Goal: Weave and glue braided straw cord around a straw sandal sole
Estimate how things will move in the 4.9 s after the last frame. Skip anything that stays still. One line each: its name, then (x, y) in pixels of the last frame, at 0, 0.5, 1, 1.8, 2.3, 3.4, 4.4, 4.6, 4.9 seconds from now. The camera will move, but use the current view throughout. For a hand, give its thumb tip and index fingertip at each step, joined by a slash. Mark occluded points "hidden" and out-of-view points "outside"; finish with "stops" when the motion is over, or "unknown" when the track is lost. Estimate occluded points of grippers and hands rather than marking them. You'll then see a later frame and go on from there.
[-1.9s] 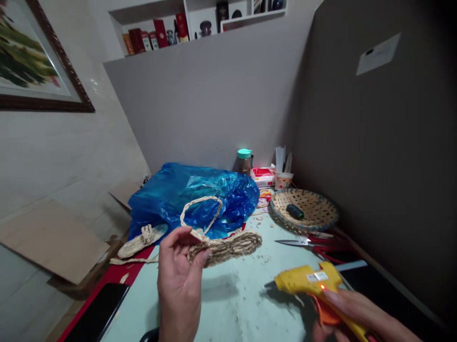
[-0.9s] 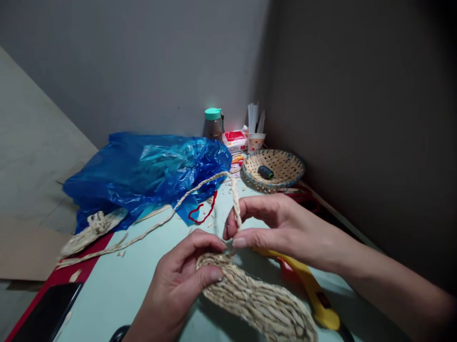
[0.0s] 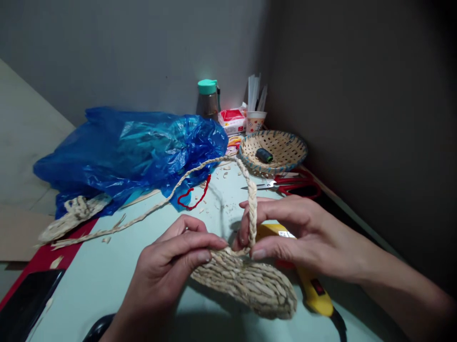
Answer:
woven straw sandal sole with braided cord: (241, 280) (238, 284) (235, 281) (222, 263) (228, 261) (234, 263) (238, 264) (238, 263) (235, 260)
left hand: (206, 249)/(225, 251) (208, 248)/(225, 249) (208, 247)/(224, 246) (202, 231)/(205, 218) (199, 230)/(201, 220) (206, 266)/(220, 235) (207, 257)/(228, 245) (208, 257)/(227, 245) (208, 258)/(224, 241)
right hand: (243, 255)/(247, 255) (242, 265)/(252, 268) (244, 256)/(245, 245) (262, 333)/(225, 211) (239, 306)/(226, 196) (234, 296)/(230, 198) (253, 235)/(259, 220) stops

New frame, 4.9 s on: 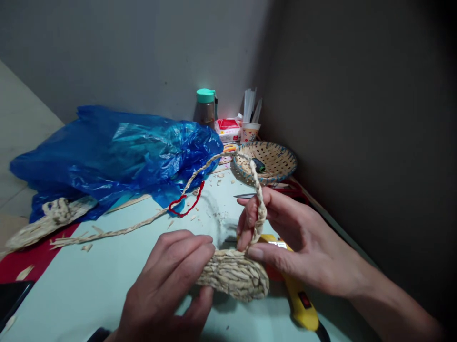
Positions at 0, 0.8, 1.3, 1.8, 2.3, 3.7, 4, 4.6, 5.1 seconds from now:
woven straw sandal sole with braided cord: (226, 272) (222, 266) (215, 259) (203, 248) (202, 254) (228, 320) (218, 284) (219, 277) (221, 268)
left hand: (197, 269)/(215, 251) (196, 266)/(215, 241) (192, 261)/(210, 240) (184, 257)/(194, 230) (192, 262)/(200, 235) (189, 267)/(204, 271) outside/(205, 245) (205, 286)/(204, 255) (216, 291)/(204, 231)
right hand: (245, 250)/(252, 233) (248, 244)/(258, 245) (248, 240)/(248, 244) (229, 268)/(228, 221) (227, 274)/(230, 221) outside/(257, 229) (269, 303)/(259, 209) (259, 305)/(253, 218) (252, 311)/(248, 226)

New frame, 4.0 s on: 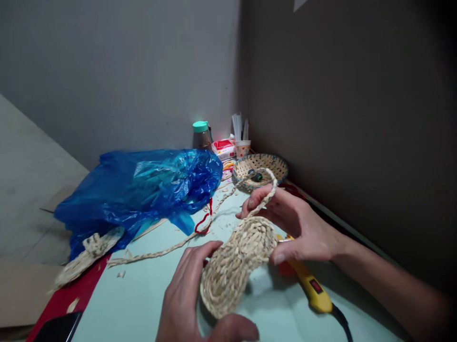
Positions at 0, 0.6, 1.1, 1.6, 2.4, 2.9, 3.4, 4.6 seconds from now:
woven straw sandal sole with braided cord: (236, 264) (237, 265) (238, 260) (235, 277) (256, 287) (248, 297) (241, 286) (243, 275)
left hand: (246, 300)/(222, 246) (229, 280)/(223, 253) (238, 286)/(220, 236) (230, 282)/(233, 256) (196, 246)/(195, 254) (207, 253)/(201, 298) (223, 254)/(234, 253) (196, 240)/(195, 261)
right hand: (271, 271)/(253, 210) (265, 274)/(251, 217) (262, 280)/(249, 222) (258, 300)/(241, 241) (315, 279)/(267, 205) (299, 298)/(256, 224) (277, 291)/(249, 229) (276, 271)/(250, 217)

